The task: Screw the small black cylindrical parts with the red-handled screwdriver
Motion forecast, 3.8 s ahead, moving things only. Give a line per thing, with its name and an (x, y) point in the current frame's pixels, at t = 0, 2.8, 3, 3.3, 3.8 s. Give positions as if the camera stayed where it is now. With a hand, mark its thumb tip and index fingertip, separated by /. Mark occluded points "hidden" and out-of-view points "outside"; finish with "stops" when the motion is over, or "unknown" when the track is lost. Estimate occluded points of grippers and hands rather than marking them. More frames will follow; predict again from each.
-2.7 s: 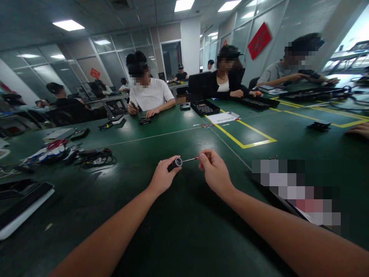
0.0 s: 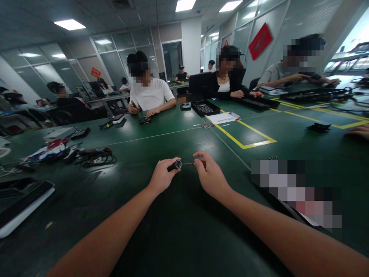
red-handled screwdriver: (195, 164) (196, 154) stops
small black cylindrical part: (175, 165) hidden (195, 160) (174, 158) (146, 171)

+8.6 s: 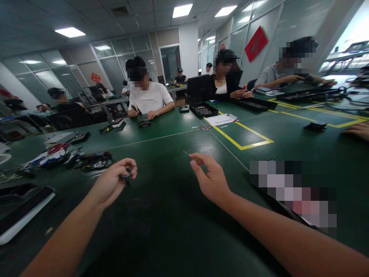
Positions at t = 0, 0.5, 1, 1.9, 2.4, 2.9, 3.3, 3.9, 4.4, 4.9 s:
red-handled screwdriver: (193, 157) (193, 165) (190, 163) (192, 162) (193, 161) (192, 165) (191, 164) (191, 168) stops
small black cylindrical part: (126, 174) (171, 167) stops
left hand: (130, 174)/(134, 165) (174, 171)/(175, 160) (177, 172)/(178, 161) stops
right hand: (193, 162)/(188, 157) (193, 162)/(191, 160) (192, 163)/(189, 160) (192, 158)/(192, 161) (194, 155)/(194, 160) (190, 158)/(198, 172) (190, 159)/(197, 171) (192, 161)/(190, 168) (195, 160)/(191, 164) (193, 163)/(190, 164)

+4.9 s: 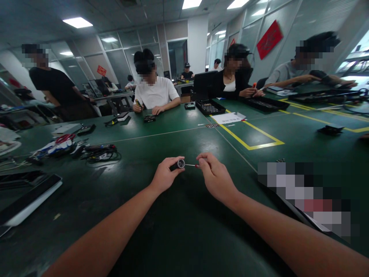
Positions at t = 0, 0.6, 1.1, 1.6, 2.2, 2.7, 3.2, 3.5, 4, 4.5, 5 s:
red-handled screwdriver: (198, 166) (205, 159) (201, 159) (200, 161) (205, 160) (202, 159) (201, 160) (202, 158) (201, 159) (200, 160) (203, 157)
right hand: (200, 159)/(197, 161) (211, 150)/(208, 156) (204, 152)/(201, 155) (206, 156)/(199, 157) (211, 150)/(207, 157) (207, 151)/(204, 155) (205, 154)/(202, 157) (207, 153)/(204, 156) (204, 155)/(202, 157) (202, 156)/(200, 159) (205, 154)/(203, 155)

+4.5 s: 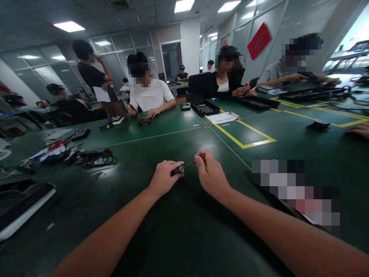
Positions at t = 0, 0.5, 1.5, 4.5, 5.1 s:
red-handled screwdriver: (195, 161) (198, 158) (200, 152) (197, 155) (197, 156)
right hand: (197, 157)/(195, 160) (200, 155)/(197, 156) (202, 154)/(198, 149) (197, 156)/(194, 152) (195, 157)/(192, 153)

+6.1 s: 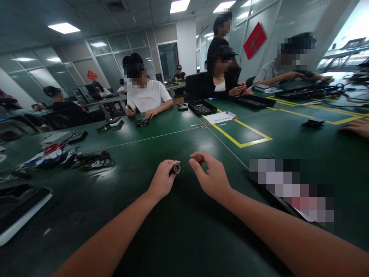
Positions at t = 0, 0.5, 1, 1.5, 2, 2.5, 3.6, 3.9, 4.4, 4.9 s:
right hand: (192, 160)/(190, 158) (191, 161)/(189, 159) (192, 161)/(190, 159) (191, 163)/(190, 162) (188, 168)/(186, 166) (196, 156)/(190, 160) (194, 160)/(191, 160) (195, 158)/(191, 156) (196, 159)/(192, 156) (192, 161)/(192, 161)

